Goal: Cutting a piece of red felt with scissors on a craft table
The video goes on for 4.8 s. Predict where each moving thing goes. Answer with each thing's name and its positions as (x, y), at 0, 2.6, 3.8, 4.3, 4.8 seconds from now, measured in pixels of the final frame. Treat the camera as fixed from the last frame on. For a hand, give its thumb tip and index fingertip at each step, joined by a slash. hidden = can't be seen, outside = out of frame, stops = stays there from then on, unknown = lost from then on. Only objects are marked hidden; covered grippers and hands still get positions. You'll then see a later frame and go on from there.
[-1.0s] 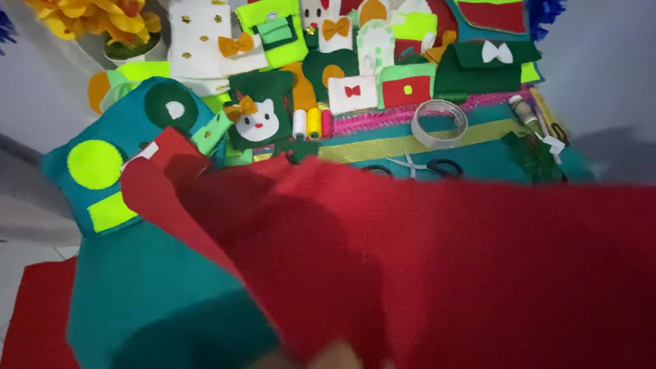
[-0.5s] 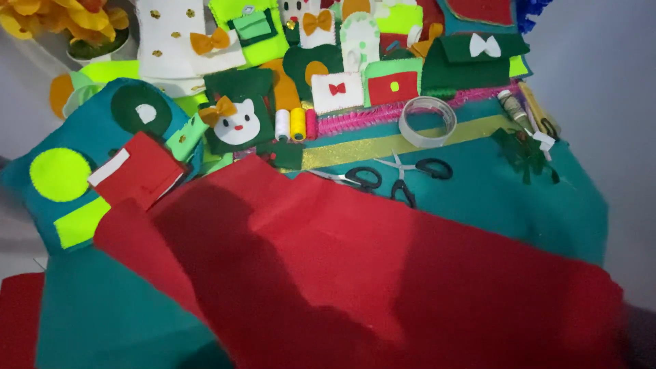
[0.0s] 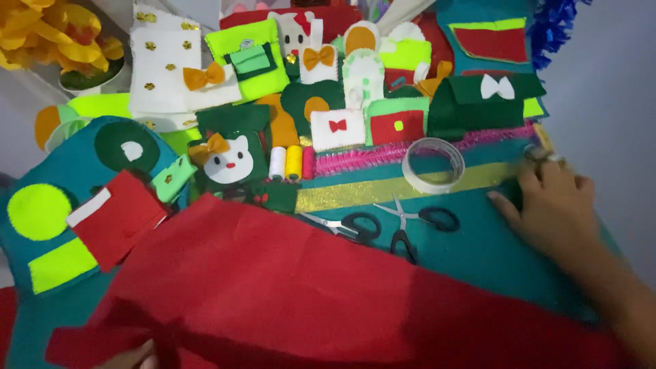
large red felt sheet: (297, 302) (282, 281) (287, 284) stops
green and white felt scraps: (518, 187) (571, 222) hidden hidden hidden
left hand: (150, 339)/(157, 345) (199, 333)/(190, 318) (198, 332)/(188, 319) (197, 329)/(188, 315) (195, 327)/(186, 319)
right hand: (493, 199)/(522, 180) (544, 226)/(560, 208) unknown

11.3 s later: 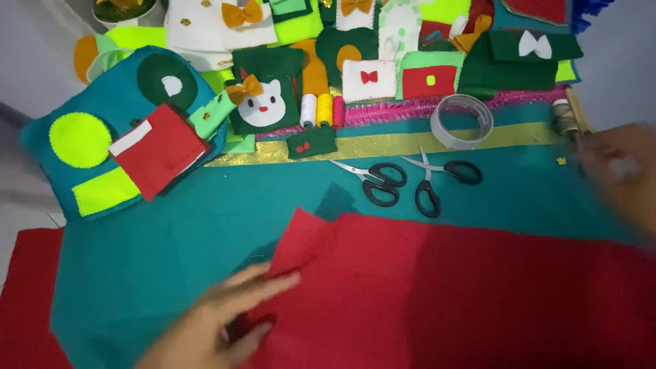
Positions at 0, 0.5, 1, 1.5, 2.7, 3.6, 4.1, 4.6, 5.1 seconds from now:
large red felt sheet: (441, 297) (417, 286) (413, 269) (422, 282) stops
black-handled scissors: (437, 176) (450, 182) (485, 179) (530, 202) (579, 224) (493, 226) stops
black-handled scissors: (373, 179) (373, 179) (373, 179) (373, 179) (373, 179) (387, 181) (468, 122) stops
left hand: (260, 333)/(297, 274) (285, 315)/(299, 260) (277, 275)/(279, 210) (217, 207)/(203, 175) (374, 185)/(408, 160) (370, 160)/(392, 148) (380, 163)/(401, 144) (379, 125)/(392, 78) (391, 276)/(394, 225)

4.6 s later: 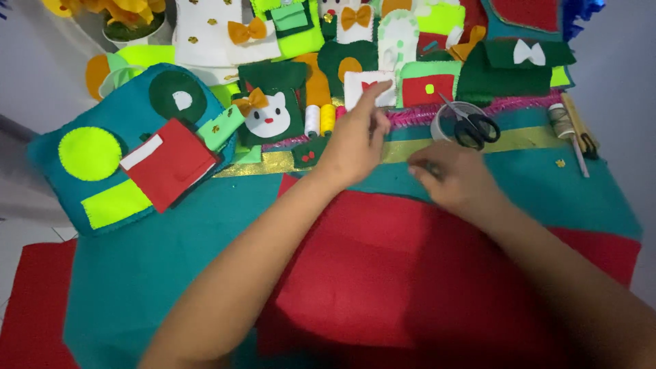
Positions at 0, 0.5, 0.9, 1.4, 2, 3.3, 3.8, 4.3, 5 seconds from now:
large red felt sheet: (430, 282) (430, 282) (430, 282) (428, 275) (406, 283) (406, 263) (433, 186) (441, 200) (425, 195)
black-handled scissors: (496, 222) (496, 222) (496, 222) (496, 222) (493, 207) hidden hidden hidden (454, 308)
left hand: (380, 129)/(392, 84) (397, 276)/(399, 225) (348, 283)/(331, 224) (298, 256)/(283, 215) (291, 259)/(313, 221) (304, 258)/(313, 214) (311, 191)/(304, 131) (313, 243)/(308, 199) (324, 327)/(349, 300)
right hand: (413, 170)/(410, 161) (391, 166)/(382, 165) (528, 110)/(528, 111) (519, 214)/(515, 205) (502, 229)/(515, 199) unknown

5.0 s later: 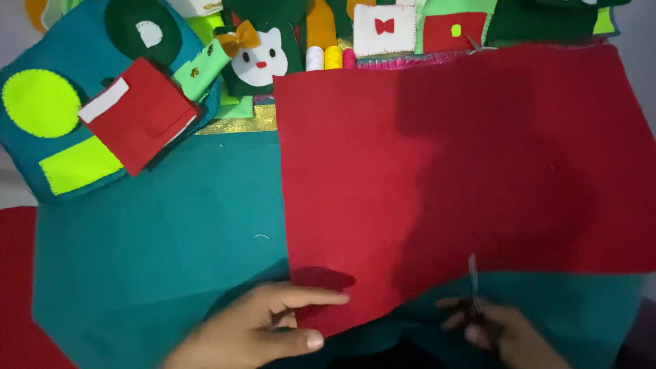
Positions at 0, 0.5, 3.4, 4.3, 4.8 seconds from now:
large red felt sheet: (456, 174) (455, 184) (459, 190) (461, 178) (458, 177)
black-handled scissors: (477, 302) (587, 308) hidden hidden (421, 335)
left hand: (330, 324)/(355, 290) (331, 320)/(348, 286) (330, 303)/(355, 274) (333, 331)/(355, 304) (312, 352)/(341, 328)
right hand: (464, 316)/(442, 304) (550, 296)/(548, 279) unknown

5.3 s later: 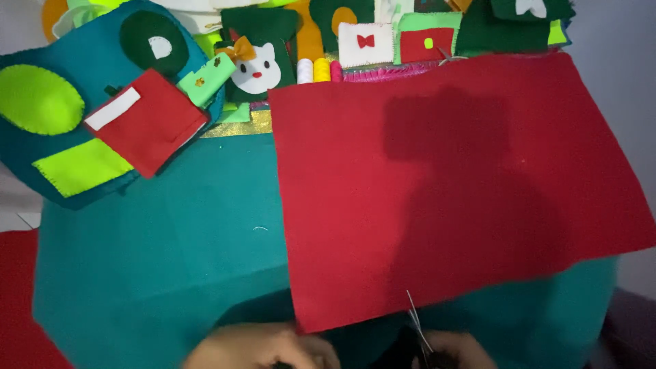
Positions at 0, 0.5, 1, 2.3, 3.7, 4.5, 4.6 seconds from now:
black-handled scissors: (423, 340) (423, 341) (465, 330) (502, 318) (488, 321) stops
right hand: (418, 357)/(414, 359) (414, 361)/(407, 361) (455, 344)/(447, 350) (493, 309)/(493, 332) (485, 315)/(487, 337) (488, 328)/(475, 348) (488, 328)/(476, 349)

